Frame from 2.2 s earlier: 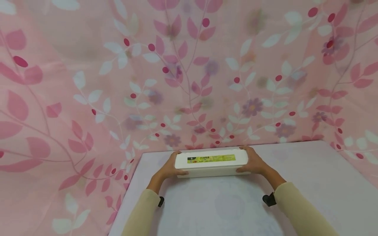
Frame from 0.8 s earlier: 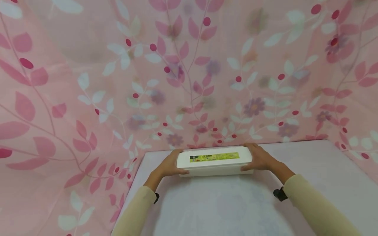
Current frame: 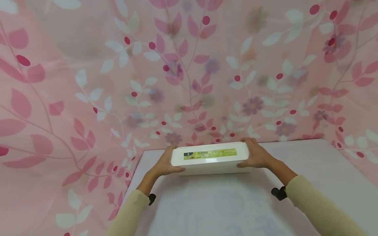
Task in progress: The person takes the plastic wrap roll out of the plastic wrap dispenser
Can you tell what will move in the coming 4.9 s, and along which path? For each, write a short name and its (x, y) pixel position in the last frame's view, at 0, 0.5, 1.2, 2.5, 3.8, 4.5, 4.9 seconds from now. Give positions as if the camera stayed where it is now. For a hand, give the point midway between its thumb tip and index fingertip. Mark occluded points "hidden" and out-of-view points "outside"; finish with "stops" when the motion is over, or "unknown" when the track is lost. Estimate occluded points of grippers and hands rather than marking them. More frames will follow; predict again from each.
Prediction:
white dispenser lid with green label: (210, 154) (212, 156) (211, 162) (212, 174) (212, 184) (213, 187) (212, 187)
left hand: (180, 158) (182, 160) (181, 166) (182, 177) (183, 187) (185, 190) (185, 190)
right hand: (238, 154) (239, 156) (238, 162) (240, 174) (238, 185) (239, 188) (238, 189)

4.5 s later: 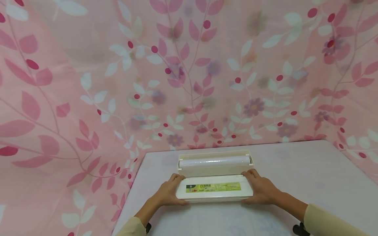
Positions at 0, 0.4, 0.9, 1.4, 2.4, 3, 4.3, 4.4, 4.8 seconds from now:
left hand: (187, 191) (187, 191) (189, 191) (188, 191) (188, 191) (183, 190) (169, 178) (169, 176) (168, 169)
right hand: (241, 189) (240, 190) (240, 190) (239, 189) (240, 189) (242, 188) (256, 173) (259, 170) (259, 165)

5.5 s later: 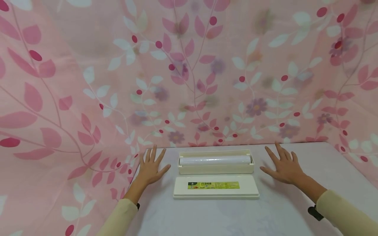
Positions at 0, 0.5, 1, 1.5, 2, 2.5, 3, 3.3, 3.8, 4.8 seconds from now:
left hand: (165, 159) (169, 155) (174, 152) (178, 152) (184, 154) (188, 153) unknown
right hand: (264, 158) (261, 156) (255, 153) (249, 151) (239, 153) (232, 154) (225, 155) (222, 155) (219, 158) (218, 159)

